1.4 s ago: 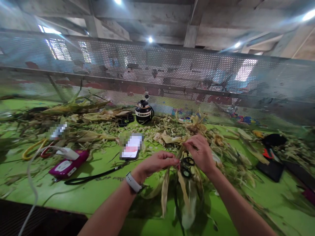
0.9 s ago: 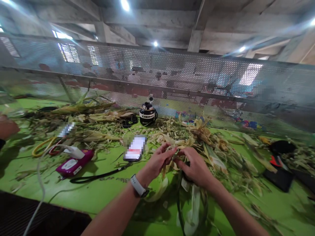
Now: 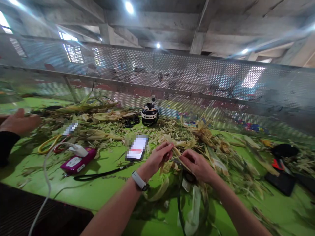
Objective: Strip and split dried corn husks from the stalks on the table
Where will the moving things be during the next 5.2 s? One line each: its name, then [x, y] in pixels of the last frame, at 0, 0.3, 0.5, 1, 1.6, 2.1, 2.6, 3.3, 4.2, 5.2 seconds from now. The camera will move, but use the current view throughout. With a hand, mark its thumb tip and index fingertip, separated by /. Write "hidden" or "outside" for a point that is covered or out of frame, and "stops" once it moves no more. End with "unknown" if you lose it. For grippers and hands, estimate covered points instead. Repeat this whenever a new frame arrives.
bunch of dried corn husk strips: [175, 155] [175, 156] [176, 157] [183, 157] [183, 155] [184, 157] [187, 154] [183, 155] [181, 157] [179, 153]
left hand: [175, 146]/[173, 150] [176, 147]/[176, 152] [176, 146]/[175, 152] [185, 158]/[182, 159] [181, 152]/[180, 150] [182, 154]/[179, 151] [181, 154]/[182, 154] [182, 157]/[186, 157] [184, 157]/[179, 162] [180, 151]/[176, 155]
right hand: [181, 156]/[183, 160] [178, 159]/[181, 164] [182, 153]/[185, 164] [185, 152]/[183, 154] [189, 149]/[187, 152] [183, 160]/[184, 161] [190, 147]/[185, 148] [189, 147]/[182, 150] [187, 150]/[187, 156] [179, 157]/[182, 166]

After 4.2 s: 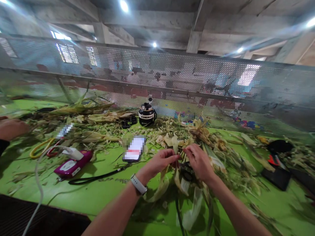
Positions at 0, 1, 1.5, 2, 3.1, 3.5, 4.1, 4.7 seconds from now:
bunch of dried corn husk strips: [179, 156] [176, 153] [174, 154] [176, 153] [180, 158] [182, 158] [183, 159] [166, 150]
left hand: [181, 156]/[177, 162] [177, 151]/[174, 154] [176, 150]/[172, 154] [174, 149]/[175, 154] [181, 157]/[178, 160] [184, 161]/[180, 166] [184, 160]/[181, 165] [169, 143]/[167, 142]
right hand: [184, 149]/[185, 155] [177, 157]/[180, 165] [177, 160]/[184, 167] unknown

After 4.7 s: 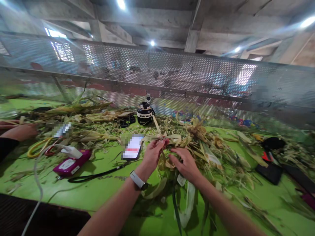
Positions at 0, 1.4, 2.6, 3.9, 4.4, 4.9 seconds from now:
bunch of dried corn husk strips: [164, 147] [173, 148] [177, 153] [175, 153] [178, 162] [179, 151]
left hand: [167, 141]/[166, 140] [175, 150]/[174, 149] [174, 159]/[174, 161] [175, 153]/[169, 158] [177, 166]/[179, 167] [179, 150]/[177, 148]
right hand: [170, 157]/[169, 154] [180, 144]/[178, 148] [180, 148]/[179, 152] [179, 155]/[176, 155] [176, 158]/[175, 157] [185, 151]/[180, 148]

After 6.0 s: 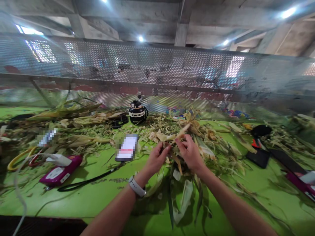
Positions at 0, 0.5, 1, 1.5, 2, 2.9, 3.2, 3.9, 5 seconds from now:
bunch of dried corn husk strips: [173, 144] [168, 146] [173, 149] [173, 148] [173, 148] [174, 156] [177, 161] [179, 161] [173, 149]
left hand: [172, 147]/[171, 149] [168, 144]/[166, 147] [172, 148]/[171, 152] [175, 150]/[167, 148] [175, 152]/[168, 150] [175, 156]/[177, 157] [179, 163]/[177, 167] [183, 169]/[178, 176] [173, 151]/[173, 151]
right hand: [177, 141]/[177, 139] [181, 144]/[175, 139] [188, 135]/[183, 136] [174, 144]/[175, 149] [173, 147]/[175, 142] [173, 147]/[173, 151] [175, 146]/[177, 151] [178, 140]/[180, 146] [176, 141]/[178, 146]

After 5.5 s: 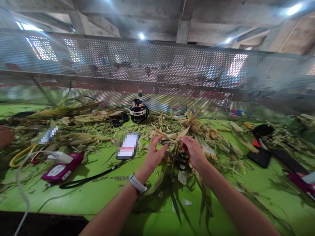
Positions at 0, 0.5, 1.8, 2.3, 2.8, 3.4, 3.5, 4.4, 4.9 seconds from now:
bunch of dried corn husk strips: [175, 142] [174, 143] [175, 148] [170, 147] [167, 148] [170, 146] [170, 146] [172, 146] [174, 146]
left hand: [168, 145]/[166, 139] [171, 146]/[169, 143] [175, 148]/[169, 157] [171, 144]/[166, 150] [168, 141]/[164, 150] [169, 142]/[168, 153] [170, 143]/[167, 153] [172, 147]/[171, 152] [175, 147]/[172, 152]
right hand: [179, 138]/[182, 143] [178, 140]/[180, 146] [175, 140]/[180, 152] [170, 149]/[173, 154] [172, 149]/[175, 155] [171, 150]/[172, 153] [172, 149]/[172, 152] [174, 146]/[174, 148] [176, 140]/[176, 149]

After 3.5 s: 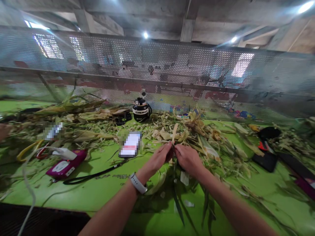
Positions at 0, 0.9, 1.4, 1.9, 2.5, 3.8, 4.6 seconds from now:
bunch of dried corn husk strips: [173, 146] [175, 146] [177, 146] [177, 147] [177, 155] [177, 152] [174, 152]
left hand: [173, 143]/[170, 153] [176, 148]/[174, 153] [178, 147]/[175, 152] [177, 146]/[175, 153] [178, 149]/[177, 156] [180, 150]/[178, 156] [177, 147]/[174, 156]
right hand: [175, 150]/[175, 152] [177, 146]/[176, 148] [180, 140]/[179, 149] [182, 139]/[184, 145] [184, 139]/[180, 145] [178, 142]/[176, 145] [175, 153]/[180, 159]

